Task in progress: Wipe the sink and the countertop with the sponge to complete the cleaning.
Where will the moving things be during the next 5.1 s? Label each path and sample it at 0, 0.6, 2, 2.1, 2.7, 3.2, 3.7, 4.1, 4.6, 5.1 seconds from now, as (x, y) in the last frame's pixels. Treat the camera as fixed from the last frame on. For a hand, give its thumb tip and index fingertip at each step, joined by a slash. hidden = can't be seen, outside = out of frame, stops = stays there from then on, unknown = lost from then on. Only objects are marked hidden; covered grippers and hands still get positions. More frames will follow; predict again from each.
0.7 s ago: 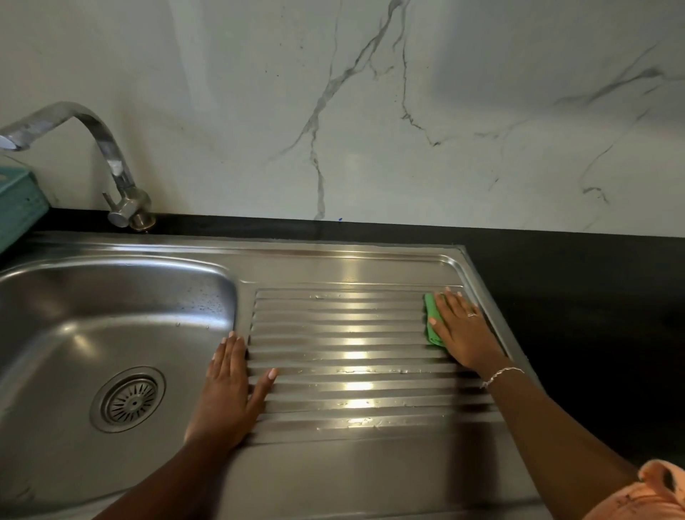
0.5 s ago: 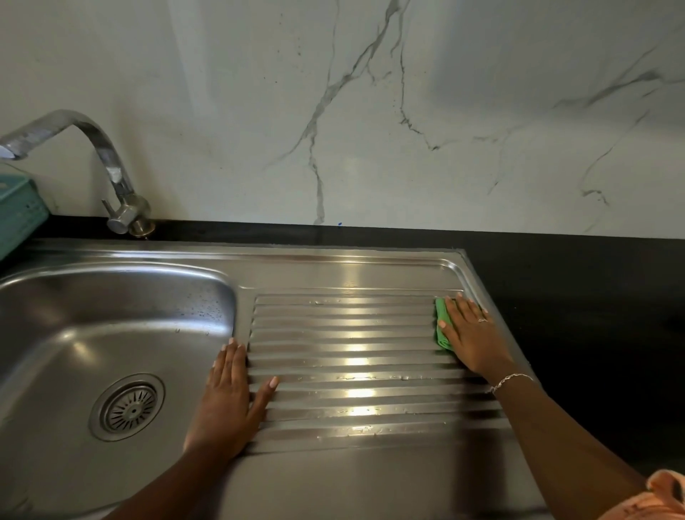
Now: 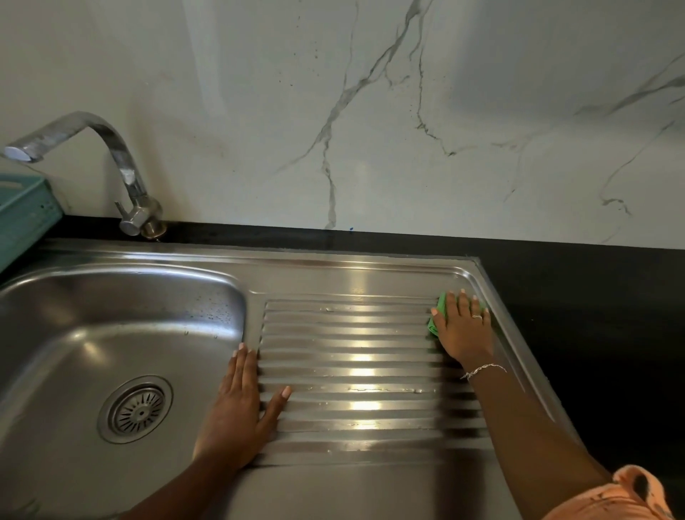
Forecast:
green sponge cloth: (454, 315) (318, 311) (383, 296) (408, 296) (458, 299) (456, 287) (388, 285) (328, 281) (246, 280) (197, 278)
left hand: (291, 392)/(249, 342) (271, 385)/(244, 339) (303, 345)/(272, 304) (305, 337)/(276, 300) (304, 336)/(275, 301) (298, 334)/(274, 298) (278, 326)/(269, 290) (230, 319)/(229, 291) (138, 329)/(152, 301) (40, 337)/(67, 312)
right hand: (434, 309)/(451, 291) (300, 305)/(316, 282) (371, 295)/(381, 274) (400, 295)/(410, 275) (436, 298)/(454, 283) (426, 283)/(453, 268) (350, 277)/(382, 264) (287, 272)/(325, 263) (204, 277)/(242, 297) (167, 319)/(184, 266)

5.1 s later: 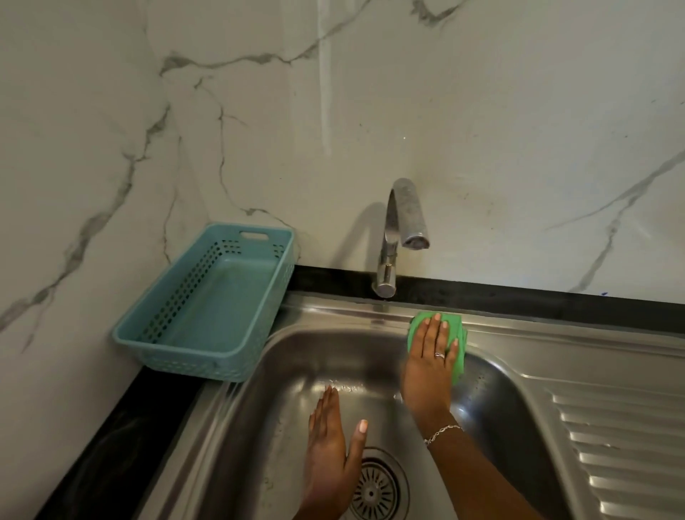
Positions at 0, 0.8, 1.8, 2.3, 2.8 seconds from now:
green sponge cloth: (437, 345) (301, 322) (309, 417) (204, 281) (194, 334)
left hand: (360, 431)/(327, 379) (285, 434)/(270, 380) (262, 397)/(272, 370) (162, 269)/(171, 256) (170, 310)/(183, 292)
right hand: (404, 390)/(420, 330) (289, 340)/(276, 309) (313, 386)/(283, 379) (232, 258)/(212, 247) (209, 318)/(205, 305)

